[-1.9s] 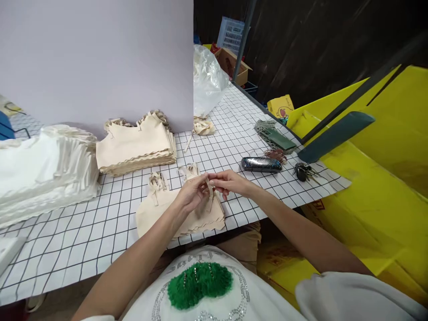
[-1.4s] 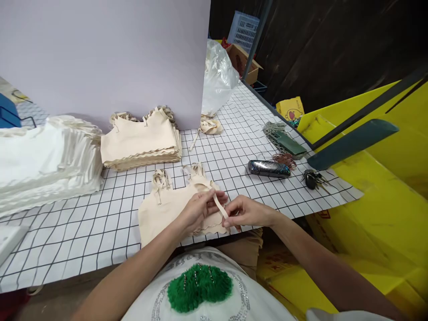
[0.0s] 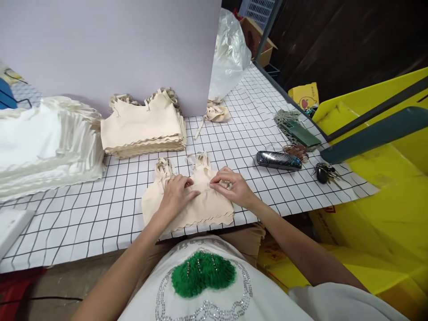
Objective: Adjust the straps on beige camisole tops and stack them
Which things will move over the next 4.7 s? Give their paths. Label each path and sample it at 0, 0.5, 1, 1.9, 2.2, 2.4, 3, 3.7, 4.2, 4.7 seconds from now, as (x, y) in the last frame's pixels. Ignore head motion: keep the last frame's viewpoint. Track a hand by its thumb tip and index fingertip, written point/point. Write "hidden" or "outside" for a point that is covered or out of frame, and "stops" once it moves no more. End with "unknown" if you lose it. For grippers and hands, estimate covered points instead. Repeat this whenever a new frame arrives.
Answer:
left hand: (197, 191)/(192, 187) (193, 190)/(192, 193) (193, 190)/(192, 194) (195, 191)/(193, 195) (196, 194)/(193, 191) (196, 194)/(193, 187) (183, 216)/(182, 195) (159, 203)/(154, 197) (155, 199)/(149, 199) (159, 206)/(152, 212)
right hand: (209, 185)/(211, 188) (193, 183)/(194, 187) (192, 185)/(194, 190) (197, 185)/(202, 190) (194, 152)/(209, 158) (196, 147)/(204, 154) (216, 183)/(220, 188) (212, 182)/(216, 182) (221, 180)/(225, 183) (223, 185)/(234, 194)

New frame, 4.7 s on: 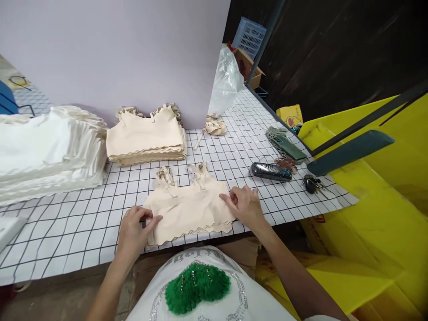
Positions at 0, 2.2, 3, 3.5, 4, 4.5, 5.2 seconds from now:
beige camisole top: (190, 208) (188, 218) stops
beige camisole top: (215, 126) (250, 125) (197, 166) (184, 165) (197, 146) (169, 155) (155, 159)
left hand: (161, 213)/(152, 220) (147, 217)/(149, 204) (177, 128)/(173, 131) (152, 129)/(147, 132) (167, 130)/(170, 149) (182, 111)/(176, 124) (171, 124)/(160, 133)
right hand: (222, 194)/(232, 203) (251, 100)/(249, 112) (207, 118)/(219, 124) (206, 123)/(210, 126) (193, 97)/(197, 106) (194, 122)/(196, 123) (175, 119)/(190, 124)

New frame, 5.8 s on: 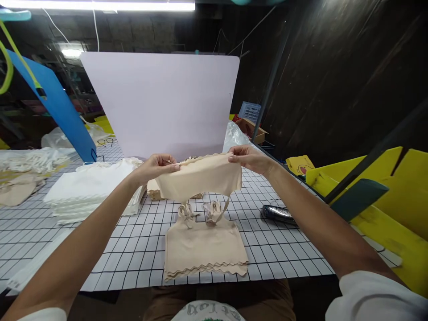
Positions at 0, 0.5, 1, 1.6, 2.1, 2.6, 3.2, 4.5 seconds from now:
beige camisole top: (201, 177) (204, 179) (198, 177) (198, 153) (202, 224) (205, 240) (201, 242) (201, 244)
left hand: (182, 167)/(176, 170) (183, 165)/(178, 171) (170, 158)/(165, 166) (175, 142)/(161, 142) (170, 231)/(179, 229) (166, 257)/(182, 253) (173, 208)/(173, 209) (173, 207)/(176, 207)
right hand: (228, 159)/(232, 160) (229, 156)/(233, 162) (229, 169)/(235, 169) (225, 147)/(229, 141) (236, 222)/(234, 226) (237, 250)/(233, 248) (227, 268)/(218, 242) (182, 209)/(182, 213)

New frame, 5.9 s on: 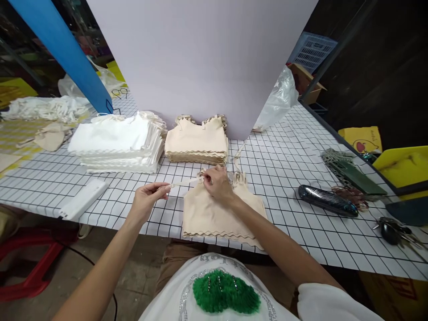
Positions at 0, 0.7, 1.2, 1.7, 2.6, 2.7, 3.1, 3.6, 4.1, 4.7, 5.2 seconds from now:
left hand: (171, 187)/(170, 185) (198, 181)/(196, 182) (205, 191)/(202, 188) (208, 201)/(205, 202) stops
right hand: (207, 178)/(202, 180) (201, 179)/(202, 184) (209, 177)/(209, 181) (211, 190)/(212, 195) (207, 196)/(207, 198) (207, 196)/(207, 199) (207, 197)/(207, 199) (207, 196)/(207, 200) (207, 196)/(207, 199) (211, 198)/(212, 204) (204, 180)/(213, 184)

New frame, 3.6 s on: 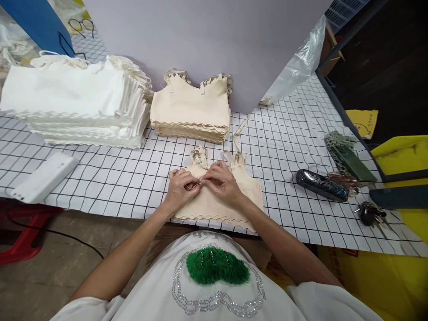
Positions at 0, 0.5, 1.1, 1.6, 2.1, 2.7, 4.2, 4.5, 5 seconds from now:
beige camisole top: (214, 198) (214, 199) (213, 199) (219, 197) (223, 197) (220, 193) (233, 203) (237, 204) (233, 200)
left hand: (200, 183)/(199, 187) (200, 184)/(199, 187) (202, 184)/(199, 187) (201, 183)/(197, 187) (196, 182)/(199, 170) (210, 167)/(212, 165) (249, 152)/(250, 155) (263, 167)/(258, 167) (259, 178)/(249, 178)
right hand: (201, 179)/(201, 183) (201, 179)/(201, 182) (206, 180)/(207, 188) (198, 160)/(209, 166) (204, 156)/(196, 148) (234, 210)/(234, 184) (243, 199)/(237, 179) (246, 175)/(242, 172) (260, 172)/(257, 174)

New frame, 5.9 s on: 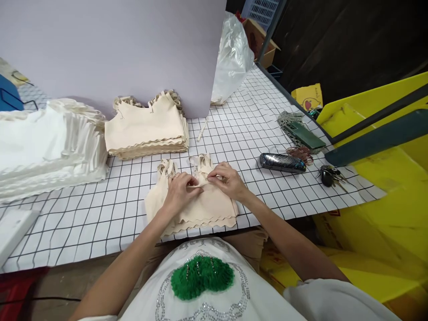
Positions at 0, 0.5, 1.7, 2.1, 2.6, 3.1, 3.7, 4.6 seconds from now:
left hand: (200, 188)/(195, 187) (198, 189)/(196, 185) (199, 186)/(197, 191) (198, 185)/(196, 192) (199, 188)/(197, 192) (200, 192)/(196, 189) (197, 214)/(195, 189) (160, 202)/(155, 206)
right hand: (207, 177)/(207, 181) (205, 181)/(205, 185) (197, 184)/(198, 188) (199, 183)/(199, 189) (200, 184)/(206, 188) (202, 149)/(208, 157) (212, 212)/(209, 189) (217, 200)/(221, 192)

